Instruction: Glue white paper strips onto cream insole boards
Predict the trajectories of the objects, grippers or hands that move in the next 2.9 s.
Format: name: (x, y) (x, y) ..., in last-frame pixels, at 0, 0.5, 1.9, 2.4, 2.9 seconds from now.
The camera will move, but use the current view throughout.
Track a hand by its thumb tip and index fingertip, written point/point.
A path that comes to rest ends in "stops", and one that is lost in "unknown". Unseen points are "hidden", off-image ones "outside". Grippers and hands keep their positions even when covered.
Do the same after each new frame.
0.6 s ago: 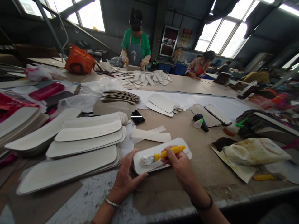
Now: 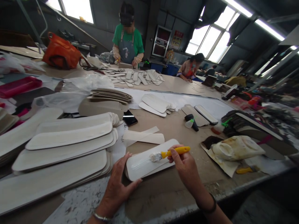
yellow-handled glue brush: (168, 153) (193, 146) (138, 132) (137, 132) (139, 117)
bundle of white paper strips: (144, 137) (144, 137) (134, 133) (142, 135) (144, 123)
right hand: (171, 148)/(170, 150) (193, 144)/(191, 145) (144, 136)/(141, 135) (141, 140)/(139, 134) (142, 128)/(141, 125)

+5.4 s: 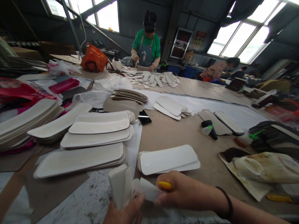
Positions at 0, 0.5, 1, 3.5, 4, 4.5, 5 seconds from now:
yellow-handled glue brush: (164, 185) (162, 151) (156, 150) (198, 140) (208, 149) (210, 162) (210, 151)
bundle of white paper strips: hidden (122, 180) (150, 193) hidden (149, 186) (115, 183) (129, 170)
cream insole board: (168, 159) (168, 159) (168, 159) (167, 158) (173, 158) (167, 166) (169, 150)
single white paper strip: (150, 190) (187, 177) (176, 167) (167, 158) (173, 158) (167, 166) (169, 150)
right hand: (157, 209)/(165, 202) (157, 163)/(159, 164) (154, 158)/(156, 160) (192, 139)/(193, 143) (194, 148)/(197, 149) (194, 152)/(199, 159) (196, 142)/(202, 147)

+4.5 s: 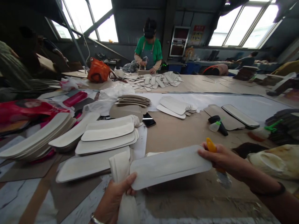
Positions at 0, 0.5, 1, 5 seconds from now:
yellow-handled glue brush: (216, 159) (215, 148) (201, 143) (167, 179)
bundle of white paper strips: (123, 184) (135, 172) (138, 162) (144, 202)
cream insole board: (171, 166) (170, 152) (170, 137) (170, 137)
single white paper strip: (171, 166) (170, 152) (170, 137) (170, 137)
left hand: (136, 171)/(134, 178) (143, 154)/(141, 158) (149, 160)/(145, 164) (159, 199)/(160, 197)
right hand: (197, 150)/(205, 157) (199, 140)/(207, 144) (202, 126)/(193, 138) (153, 180)/(158, 187)

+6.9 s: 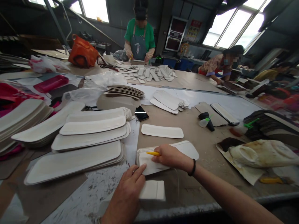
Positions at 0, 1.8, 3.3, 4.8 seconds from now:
yellow-handled glue brush: (153, 154) (203, 148) (216, 167) (206, 127)
bundle of white paper strips: (147, 191) (150, 192) (113, 188) (121, 157)
cream insole board: (168, 158) (168, 158) (165, 172) (166, 133)
single white paper strip: (171, 166) (165, 159) (163, 170) (165, 133)
left hand: (132, 188)/(144, 184) (137, 183)/(148, 180) (133, 181)/(126, 187) (139, 156)/(133, 160)
right hand: (152, 159)/(156, 160) (200, 149)/(199, 155) (198, 164)/(202, 170) (194, 125)/(200, 132)

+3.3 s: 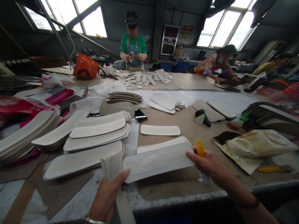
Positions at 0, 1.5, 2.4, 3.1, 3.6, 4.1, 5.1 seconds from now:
yellow-handled glue brush: (201, 153) (195, 121) (162, 148) (197, 143) (186, 155) (172, 155) hidden
bundle of white paper strips: (114, 174) (120, 151) (127, 159) (127, 160) (128, 161) (128, 162) (128, 159)
cream insole board: (159, 161) (161, 131) (159, 134) stops
single white paper strip: (159, 161) (161, 131) (159, 134) stops
left hand: (131, 168)/(126, 175) (136, 149)/(132, 154) (138, 157)/(137, 160) (140, 160)/(136, 161) unknown
right hand: (186, 152)/(191, 158) (184, 120)/(190, 126) (154, 146)/(158, 148) (189, 140)/(191, 143) (178, 151)/(177, 151) (162, 149)/(164, 154) unknown

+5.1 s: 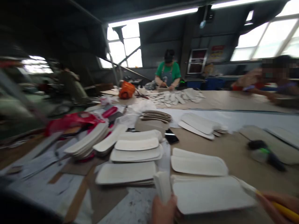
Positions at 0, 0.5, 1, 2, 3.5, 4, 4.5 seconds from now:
yellow-handled glue brush: hidden hidden (202, 208) (197, 181) (235, 185) (228, 182) (250, 189)
bundle of white paper strips: (163, 188) (168, 201) (176, 222) (162, 201) (165, 190) (165, 188) (165, 187)
single white paper strip: hidden hidden (183, 214) outside (202, 196) (199, 195) (203, 195)

